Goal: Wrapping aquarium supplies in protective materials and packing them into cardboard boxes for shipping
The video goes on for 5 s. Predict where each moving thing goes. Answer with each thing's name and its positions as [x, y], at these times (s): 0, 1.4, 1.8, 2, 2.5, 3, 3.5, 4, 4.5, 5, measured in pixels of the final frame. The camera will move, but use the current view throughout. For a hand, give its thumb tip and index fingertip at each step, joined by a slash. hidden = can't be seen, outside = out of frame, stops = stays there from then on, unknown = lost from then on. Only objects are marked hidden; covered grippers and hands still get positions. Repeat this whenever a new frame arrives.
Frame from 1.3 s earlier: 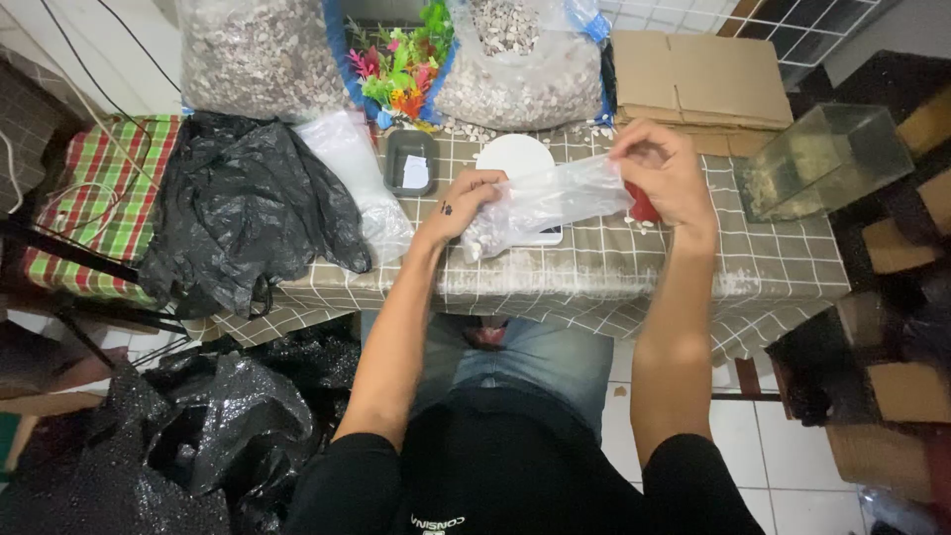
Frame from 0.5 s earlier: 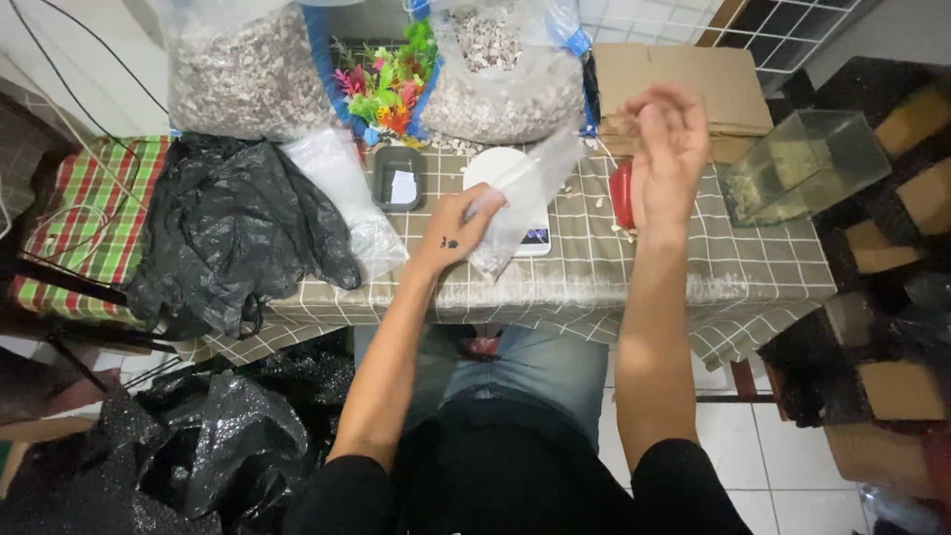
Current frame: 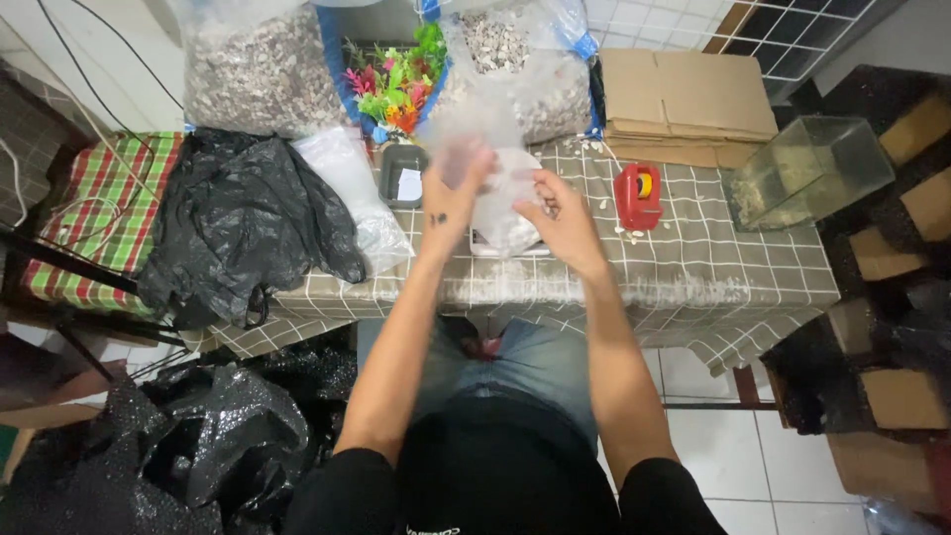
small clear bag of gravel: [502, 201] [520, 178] [513, 190] [518, 189] [530, 188] [510, 174] [514, 172] [527, 185] [515, 175] [513, 177]
left hand: [493, 149]/[483, 137] [505, 161]/[506, 163] [481, 161]/[493, 155] [482, 166]/[487, 153] [519, 207]/[523, 186] [512, 176]/[505, 177] [509, 177]/[480, 133] [537, 221]/[522, 164] [498, 170]/[495, 170] [497, 166]/[491, 147]
right hand: [505, 203]/[518, 171] [537, 156]/[547, 138] [532, 162]/[531, 158] [549, 161]/[542, 159] [554, 167]/[549, 158] [530, 177]/[526, 173] [536, 178]/[536, 163] [564, 164]/[561, 153] [528, 180]/[536, 163] [535, 170]/[546, 155]

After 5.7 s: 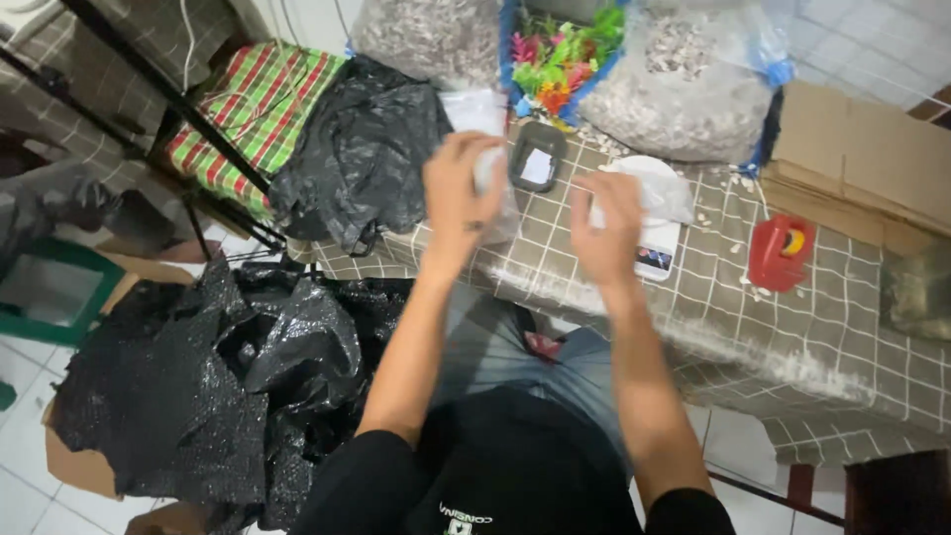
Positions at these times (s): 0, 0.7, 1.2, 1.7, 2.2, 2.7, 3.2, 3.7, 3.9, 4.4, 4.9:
black plastic bag: [371, 156] [390, 148] [448, 172] [602, 147] [643, 206] [642, 232] [605, 236] [636, 242] [619, 236] [635, 238] [626, 227]
left hand: [503, 158]/[505, 144] [375, 179]/[375, 158] [459, 201]/[430, 150] [612, 206]/[610, 189] [618, 183]/[651, 182] [635, 199]/[641, 197] [610, 184]/[605, 177] [617, 237]/[644, 210] [615, 210]/[634, 191] [591, 217]/[634, 207] [589, 201]/[625, 176]
right hand: [582, 187]/[572, 182] [418, 180]/[415, 177] [478, 146]/[475, 143] [667, 163]/[690, 154] [664, 234]/[718, 195] [709, 223]/[737, 195] [629, 264]/[649, 221] [693, 231]/[693, 217] [653, 267]/[678, 223] [704, 241]/[721, 212] [677, 241]/[686, 229]

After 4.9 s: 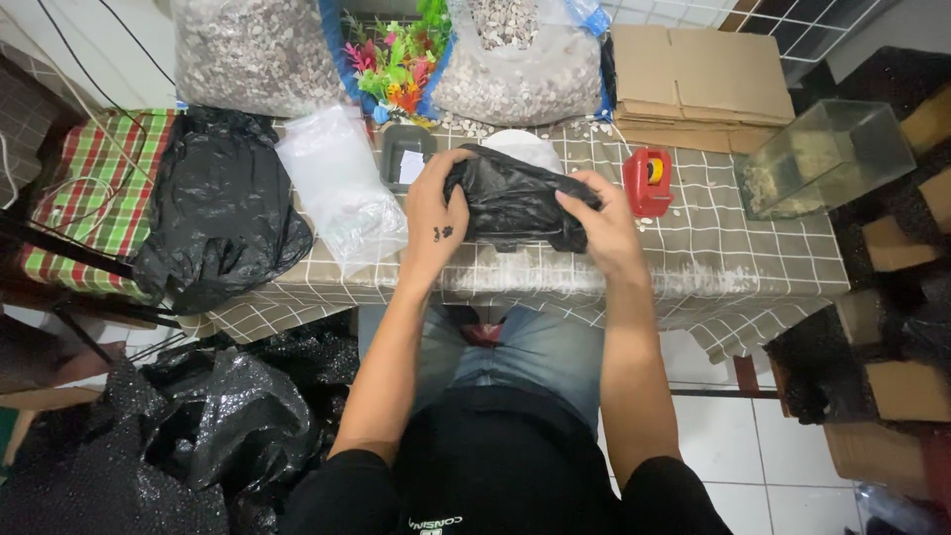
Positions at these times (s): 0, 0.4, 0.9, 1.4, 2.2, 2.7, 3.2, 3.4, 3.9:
small clear bag of gravel: [526, 150] [526, 150] [526, 150] [526, 150] [646, 126] [519, 151] [523, 155] [525, 157] hidden
black plastic bag: [516, 198] [519, 202] [510, 183] [413, 138] [520, 157] [521, 129] [521, 128] [548, 131] [557, 139]
left hand: [453, 186]/[475, 152] [473, 185]/[483, 147] [467, 198]/[470, 137] [377, 169]/[332, 118] [484, 178]/[466, 121] [503, 182]/[492, 122] [508, 172]/[504, 154] [508, 172]/[504, 154] [474, 136]/[486, 110]
right hand: [545, 199]/[549, 185] [561, 182]/[571, 146] [528, 190]/[534, 152] [568, 157]/[576, 134] [660, 138]/[703, 114] [537, 148]/[531, 126] [557, 155]/[573, 137] [620, 127]/[616, 114] [670, 89]/[666, 70]

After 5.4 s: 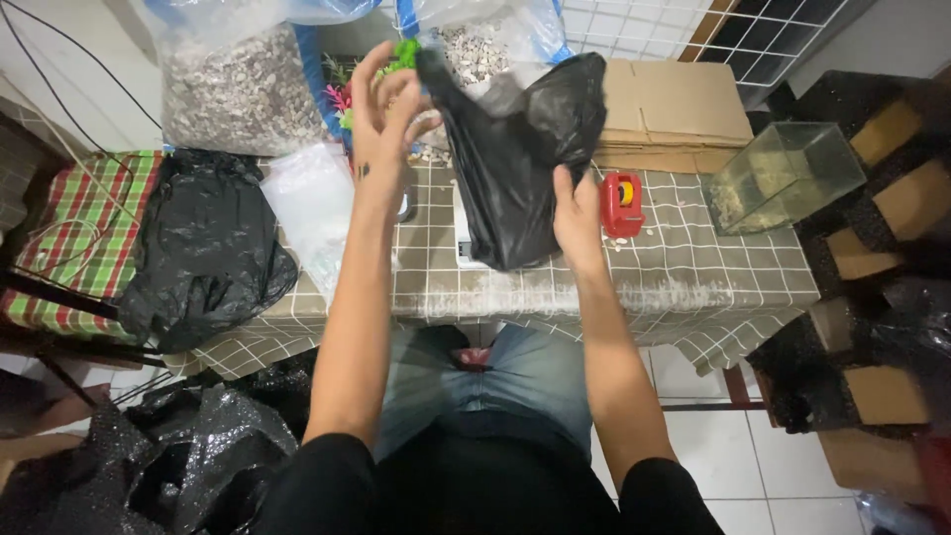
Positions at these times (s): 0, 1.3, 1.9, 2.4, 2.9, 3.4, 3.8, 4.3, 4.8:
black plastic bag: [517, 171] [486, 165] [462, 154] [477, 163] [491, 162] [492, 161] [474, 170] [463, 199] [495, 164]
left hand: [419, 82]/[392, 48] [498, 203]/[499, 200] [457, 179]/[458, 196] [467, 182]/[433, 164] [482, 206]/[483, 184] [484, 186]/[471, 165] [478, 175]/[469, 177] [437, 138]/[400, 125] [364, 86]/[343, 70]
right hand: [565, 162]/[559, 148] [567, 135]/[562, 130] [521, 189]/[525, 174] [513, 193]/[511, 174] [553, 195]/[522, 172] [499, 199]/[506, 180] [493, 216]/[504, 185] [483, 230]/[490, 226] [520, 208]/[523, 192]

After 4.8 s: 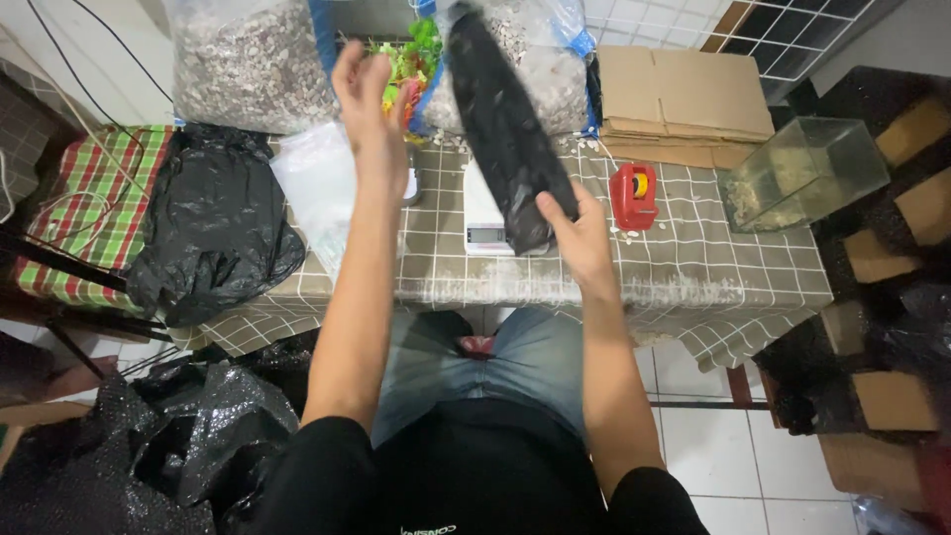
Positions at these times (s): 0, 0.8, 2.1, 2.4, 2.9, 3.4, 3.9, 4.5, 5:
black plastic bag: [513, 149] [514, 146] [511, 210] [517, 211] [520, 198] [527, 197] [515, 192] stops
left hand: [384, 60]/[363, 43] [477, 197]/[490, 163] [517, 189]/[502, 153] [518, 193]/[514, 174] [508, 190]/[504, 154] [527, 189]/[510, 168] [510, 198]/[493, 168] [498, 187]/[491, 151] [506, 194]/[489, 161]
right hand: [537, 195]/[540, 179] [535, 190]/[533, 196] [541, 198]/[535, 190] [531, 202]/[542, 183] [537, 201]/[549, 183] [535, 195]/[539, 192] [529, 208]/[560, 162] [533, 205]/[547, 191] [534, 196]/[553, 171]

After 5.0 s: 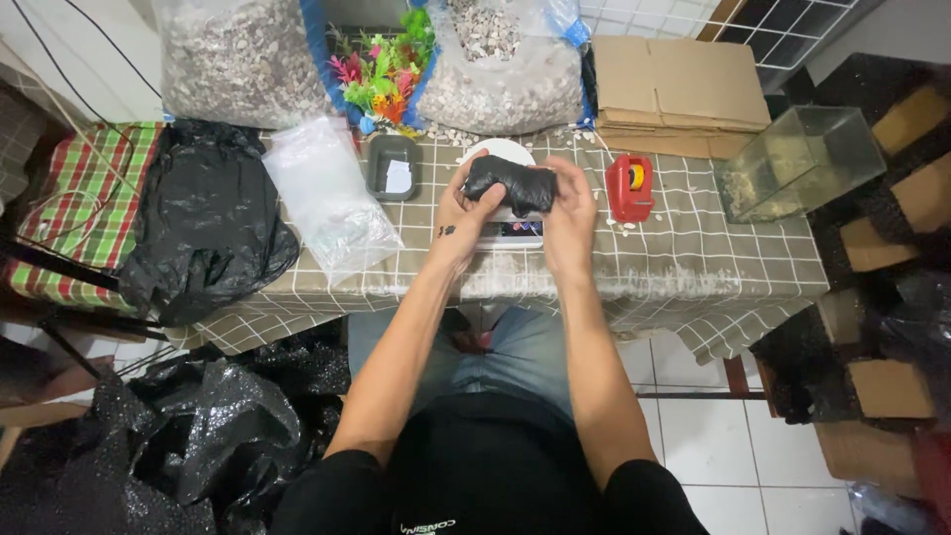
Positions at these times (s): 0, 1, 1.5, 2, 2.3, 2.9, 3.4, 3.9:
black plastic bag: [510, 183] [502, 168] [504, 167] [504, 164] [514, 164] stops
brown cardboard box: [681, 80] [681, 80] [681, 80] [681, 80] [681, 80] [694, 66] [637, 25] [530, 142]
left hand: [500, 185]/[483, 151] [502, 172]/[475, 152] [495, 184]/[470, 153] [486, 181]/[498, 152] [510, 156]/[514, 121] [474, 89]/[483, 70] [533, 120]/[514, 82] [407, 166]/[393, 133]
right hand: [529, 186]/[548, 161] [521, 182]/[546, 162] [526, 178]/[541, 172] [553, 166]/[557, 157] [604, 132]/[625, 104] [637, 87]/[641, 89] [573, 168]/[585, 134] [634, 173]/[676, 142]

